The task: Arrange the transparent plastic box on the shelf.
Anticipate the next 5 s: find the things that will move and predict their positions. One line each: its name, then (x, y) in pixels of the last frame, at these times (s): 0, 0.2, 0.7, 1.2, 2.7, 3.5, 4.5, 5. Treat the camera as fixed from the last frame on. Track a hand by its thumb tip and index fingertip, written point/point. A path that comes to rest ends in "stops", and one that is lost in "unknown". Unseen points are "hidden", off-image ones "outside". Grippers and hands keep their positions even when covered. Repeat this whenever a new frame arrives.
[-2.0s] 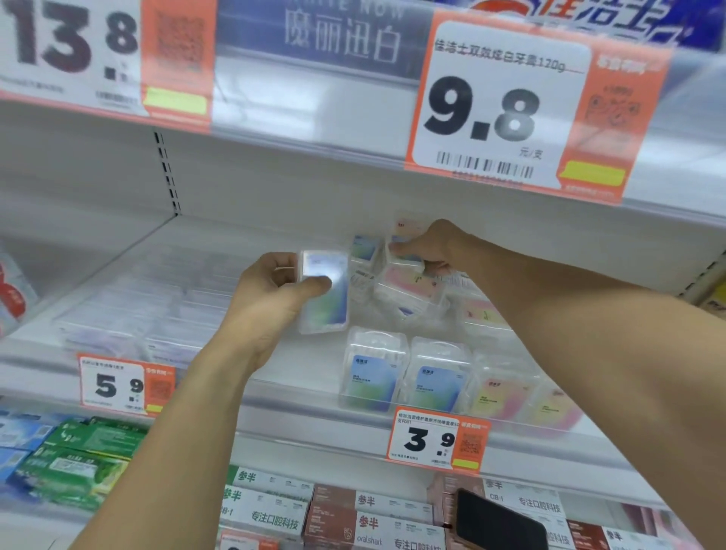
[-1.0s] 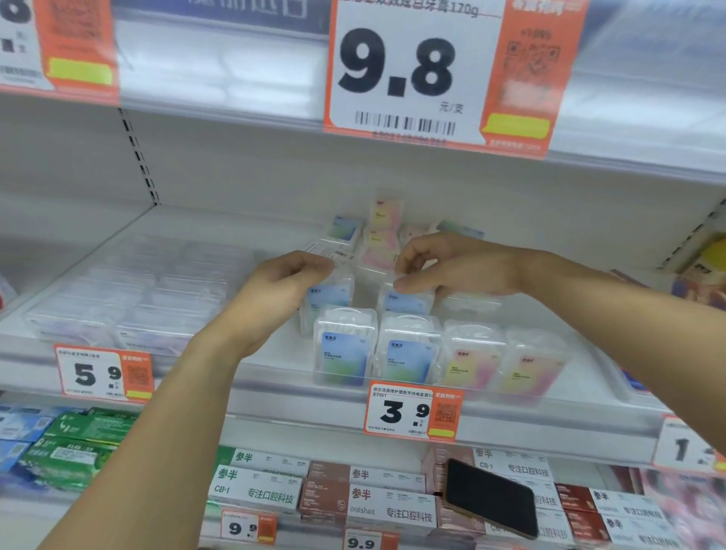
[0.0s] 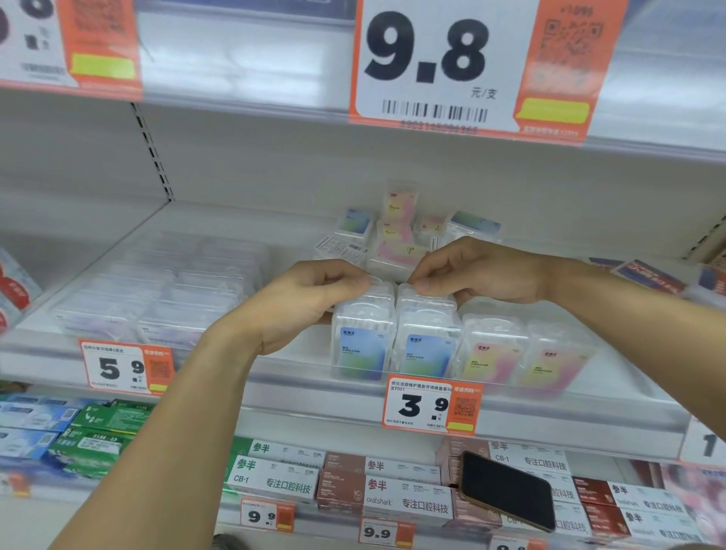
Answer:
clear floss box with pink label: (397, 256) (397, 256) (397, 256) (409, 261) (479, 304) (488, 308) stops
clear floss box with pink label: (483, 287) (483, 287) (483, 287) (487, 276) (549, 307) (559, 315) (553, 312) (552, 315)
left hand: (367, 285)/(377, 285) (368, 286)/(377, 285) (356, 253)/(373, 275) (436, 235)/(423, 214) (525, 287)/(480, 299) (530, 298)/(498, 307) (415, 286)/(415, 302) (424, 231)/(423, 242)
right hand: (415, 289)/(407, 297) (415, 290)/(407, 299) (472, 234)/(472, 230) (483, 299)/(495, 276) (554, 289)/(542, 303) (576, 310)/(544, 319) (520, 310)/(511, 302) (535, 230)/(528, 234)

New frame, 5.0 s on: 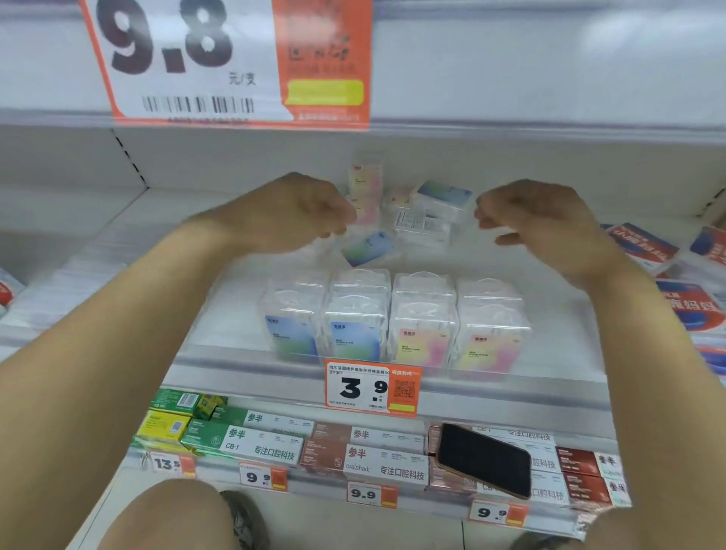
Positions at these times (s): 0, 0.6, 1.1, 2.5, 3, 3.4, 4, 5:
clear floss box with blue label: (368, 248) (349, 251) (320, 237) (306, 260) stops
clear floss box with blue label: (444, 198) (457, 188) (383, 245) (362, 263) stops
clear floss box with pink label: (365, 180) (365, 180) (365, 180) (365, 180) (359, 178) (311, 196) (339, 181) (438, 259)
clear floss box with pink label: (365, 211) (365, 211) (365, 211) (365, 211) (365, 211) (365, 211) (393, 200) (493, 264)
left hand: (354, 212)/(358, 223) (385, 264)/(396, 211) (341, 266)/(326, 231) (301, 205)/(303, 244) (324, 229)/(320, 221) (297, 175)/(285, 154) (326, 165)/(319, 142) (438, 262)/(443, 240)
right hand: (481, 202)/(476, 207) (455, 211)/(461, 191) (397, 250)/(381, 219) (367, 225)/(377, 235) (349, 198)/(358, 154) (322, 196)/(320, 169) (381, 211)/(391, 176) (511, 253)/(504, 238)

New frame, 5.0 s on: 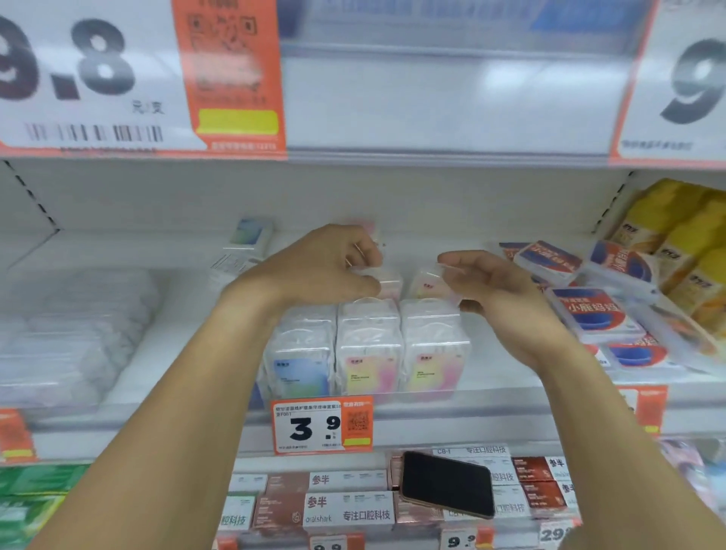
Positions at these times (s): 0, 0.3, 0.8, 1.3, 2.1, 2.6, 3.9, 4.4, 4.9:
clear floss box with blue label: (368, 253) (368, 253) (368, 253) (368, 253) (368, 253) (358, 246) (340, 218) (347, 211) (314, 221)
left hand: (381, 287)/(383, 265) (379, 271)/(374, 267) (366, 270)/(380, 274) (366, 266)/(376, 276) (282, 220)/(295, 217) (251, 281)/(248, 257) (266, 243)/(240, 206) (251, 216)/(262, 201) (272, 223)/(244, 205)
right hand: (447, 273)/(439, 260) (440, 271)/(428, 264) (438, 276)/(423, 288) (441, 276)/(423, 292) (452, 195)/(440, 195) (335, 236)/(362, 246) (320, 219)/(326, 203) (336, 212)/(345, 194) (291, 214)/(303, 200)

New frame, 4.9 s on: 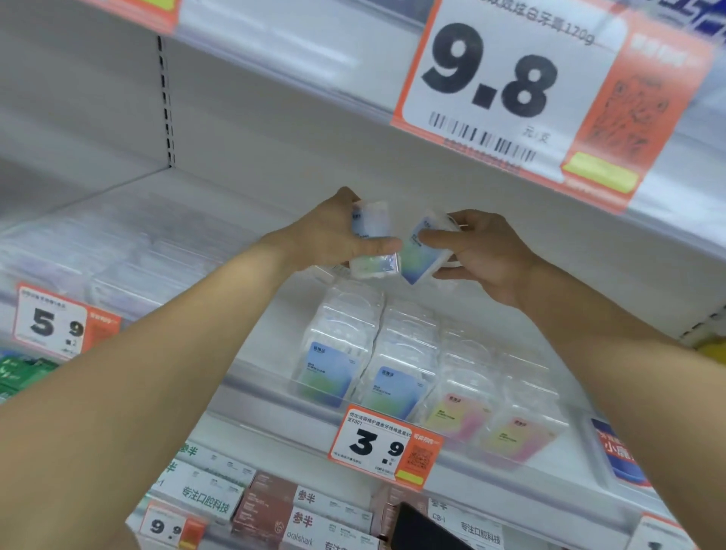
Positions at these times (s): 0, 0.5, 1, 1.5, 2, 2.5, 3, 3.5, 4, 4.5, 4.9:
clear floss box with blue label: (427, 249) (418, 299) stops
clear floss box with blue label: (373, 239) (365, 285) (361, 285) (363, 278) stops
clear floss box with pink label: hidden hidden hidden hidden (326, 260) (325, 178) (386, 214) (412, 233) (438, 239) (513, 265) (523, 282)
clear floss box with pink label: hidden hidden hidden hidden (431, 265) (466, 232) (449, 238) (486, 247) (538, 315) (535, 342) (570, 323)
left hand: (402, 239)/(370, 212) (375, 261)/(382, 268) (371, 269)/(375, 280) (368, 241)/(364, 268) (338, 265)/(330, 236) (345, 186)/(306, 174) (404, 202)/(408, 185) (448, 202)/(415, 204) (461, 231)/(435, 218) (518, 265)/(510, 241) (528, 300)/(527, 258)
right hand: (416, 237)/(428, 228) (407, 271)/(406, 283) (409, 282)/(403, 296) (418, 262)/(413, 287) (428, 275)/(451, 262) (446, 242)/(465, 247) (432, 234)/(424, 219) (480, 232)/(463, 218) (533, 312)/(549, 295) (538, 336)/(555, 311) (577, 313)/(602, 297)

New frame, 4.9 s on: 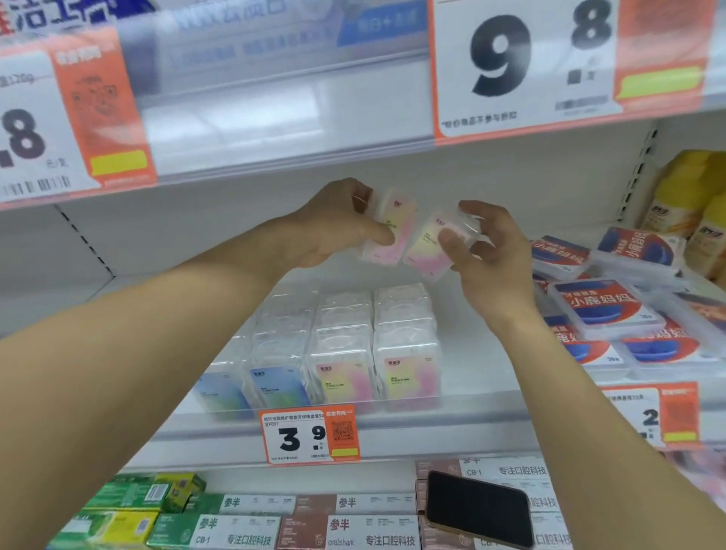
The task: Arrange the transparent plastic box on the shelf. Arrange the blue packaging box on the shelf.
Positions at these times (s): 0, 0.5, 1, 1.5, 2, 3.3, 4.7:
clear floss box with pink label: (388, 227) (354, 278) (348, 283) (346, 285) hidden hidden hidden
clear floss box with pink label: (440, 243) (406, 271) (397, 278) stops
red and blue floss box: hidden hidden hidden hidden hidden (688, 282) outside
left hand: (390, 242)/(382, 203) (375, 282)/(373, 266) (366, 274)/(368, 276) (363, 275)/(364, 281) (429, 223)/(459, 222) (601, 352)/(537, 275) (562, 289)/(545, 270)
right hand: (442, 230)/(459, 203) (413, 255)/(408, 246) (414, 257)/(400, 271) (415, 265)/(400, 277) (513, 230)/(502, 228) (610, 310)/(646, 257) outside

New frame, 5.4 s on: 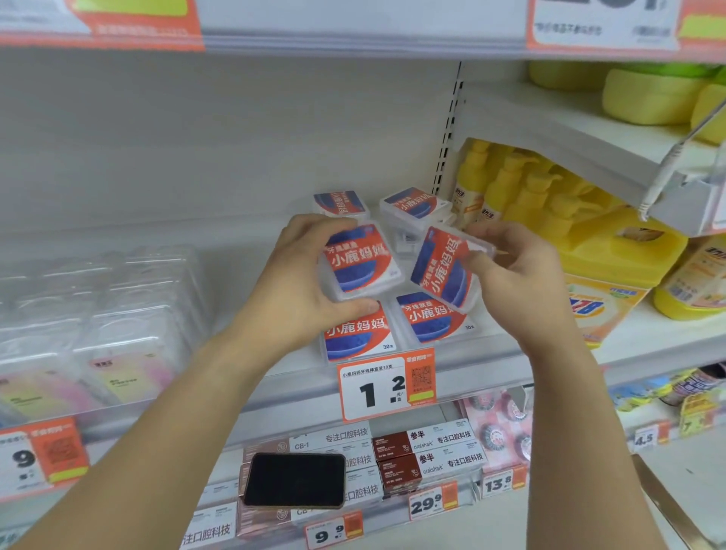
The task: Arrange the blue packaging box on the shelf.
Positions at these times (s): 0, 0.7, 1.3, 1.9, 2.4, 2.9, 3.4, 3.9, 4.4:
red and blue floss box: (360, 260) (351, 275) hidden hidden (338, 273) stops
red and blue floss box: (448, 268) (401, 257) (402, 267) stops
red and blue floss box: (414, 205) (414, 205) (414, 205) (417, 180) (478, 258) (435, 267) (372, 245) (379, 259) (379, 259)
red and blue floss box: hidden hidden hidden (409, 196) (458, 269) (466, 282) (433, 237) (442, 274) (441, 301)
red and blue floss box: (406, 239) (406, 239) (406, 239) (416, 277) (425, 311) (352, 313) (353, 308) (353, 317) (354, 319)
left hand: (382, 301)/(357, 222) (358, 284)/(354, 255) (399, 270)/(393, 235) (398, 283)/(393, 254) (429, 324)/(409, 243) (355, 341)/(385, 312) (391, 334)/(351, 265) (384, 350)/(347, 275) (357, 338)/(354, 286)
right hand: (469, 244)/(468, 227) (425, 252)/(434, 238) (410, 218)/(444, 175) (394, 209)/(412, 161) (445, 262)/(470, 233) (423, 295)/(458, 224) (414, 260)/(441, 207) (414, 306)/(458, 243) (423, 311)/(440, 279)

